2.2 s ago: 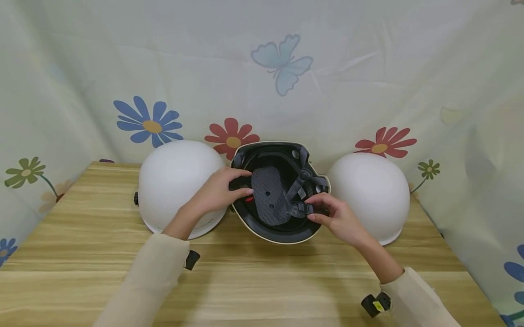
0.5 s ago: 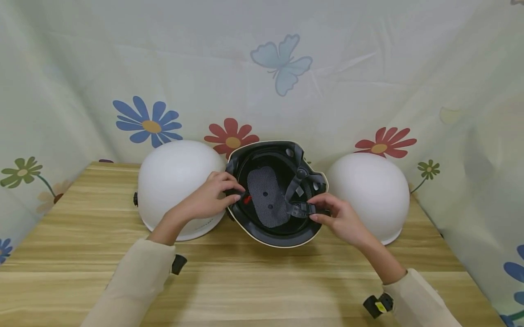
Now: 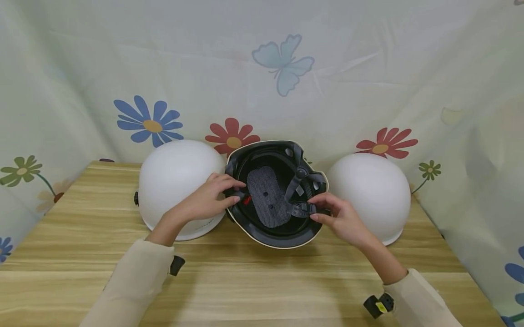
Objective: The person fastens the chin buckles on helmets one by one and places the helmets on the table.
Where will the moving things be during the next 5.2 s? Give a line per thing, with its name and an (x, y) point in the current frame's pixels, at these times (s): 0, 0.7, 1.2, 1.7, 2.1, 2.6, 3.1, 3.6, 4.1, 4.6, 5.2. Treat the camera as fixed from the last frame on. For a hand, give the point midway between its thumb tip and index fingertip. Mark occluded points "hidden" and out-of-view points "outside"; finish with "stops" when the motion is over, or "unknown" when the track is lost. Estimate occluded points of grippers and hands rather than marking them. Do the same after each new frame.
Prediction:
left hand: (237, 192) (234, 197) (234, 194) (236, 186) (248, 190) (259, 199) (262, 201) (262, 193) stops
right hand: (304, 208) (304, 208) (306, 206) (308, 199) (303, 194) (286, 203) (280, 204) stops

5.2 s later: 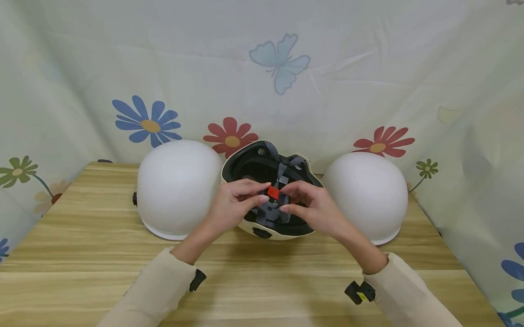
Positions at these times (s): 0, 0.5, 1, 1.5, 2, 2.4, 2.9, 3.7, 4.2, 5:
cream helmet: (273, 190) (272, 190) (273, 189) (274, 189) (275, 189) (276, 188) (276, 189) (272, 187) (280, 185) (287, 185)
left hand: (263, 192) (264, 194) (266, 195) (263, 191) (241, 197) (229, 201) (227, 202) (236, 202) (247, 201) (253, 212)
right hand: (277, 201) (276, 203) (275, 203) (277, 201) (285, 218) (285, 228) (273, 232) (279, 205) (296, 189) (308, 185)

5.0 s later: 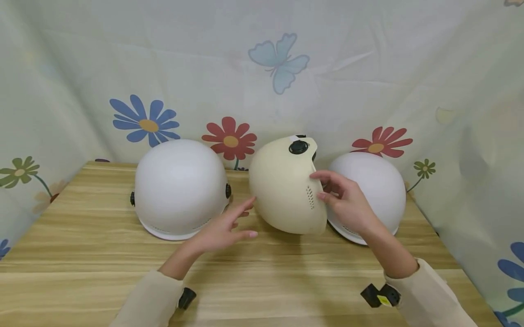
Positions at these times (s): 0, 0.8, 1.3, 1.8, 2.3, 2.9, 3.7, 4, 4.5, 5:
cream helmet: (287, 185) (284, 186) (281, 184) (283, 185) (281, 186) (276, 189) (274, 194) stops
left hand: (252, 212) (247, 208) (242, 202) unknown
right hand: (307, 185) (310, 183) (314, 183) (320, 187) (316, 191) (307, 203) (303, 213) stops

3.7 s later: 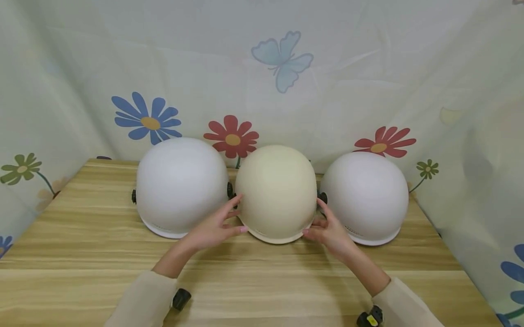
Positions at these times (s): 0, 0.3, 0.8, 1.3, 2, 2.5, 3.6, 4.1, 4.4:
left hand: (241, 208) (242, 209) (241, 212) (222, 210) (182, 210) (162, 206) (137, 208) stops
right hand: (305, 212) (306, 213) (307, 213) (306, 211) (297, 204) (279, 203) (226, 221) (219, 219) (218, 216)

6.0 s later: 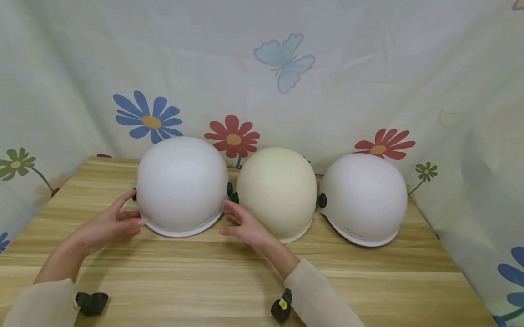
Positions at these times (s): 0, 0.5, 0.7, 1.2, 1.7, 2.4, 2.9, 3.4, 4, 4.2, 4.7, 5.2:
white helmet: (182, 186) (182, 187) (182, 187) (181, 184) (184, 178) (183, 175) (184, 175) (182, 176) (183, 175) (184, 175) (188, 177) (196, 180)
left hand: (139, 203) (138, 204) (138, 204) (137, 198) (146, 192) (144, 188) (144, 187) (142, 183) (149, 178) (153, 176) (163, 172) (173, 169)

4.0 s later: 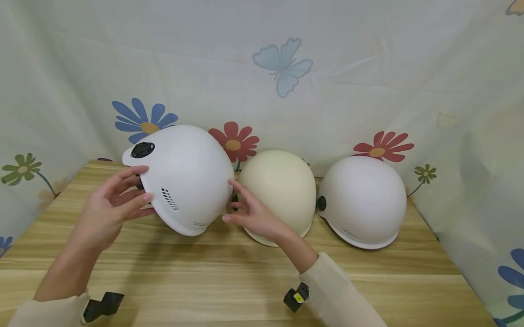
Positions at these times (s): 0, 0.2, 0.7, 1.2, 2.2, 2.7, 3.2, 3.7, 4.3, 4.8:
white helmet: (183, 179) (183, 179) (187, 181) (196, 183) (198, 186) (197, 186) (194, 189) (189, 189) (182, 190) (181, 193)
left hand: (149, 181) (152, 180) (162, 176) (172, 173) (187, 199) (186, 203) (192, 209) (199, 217) (201, 227) (176, 209)

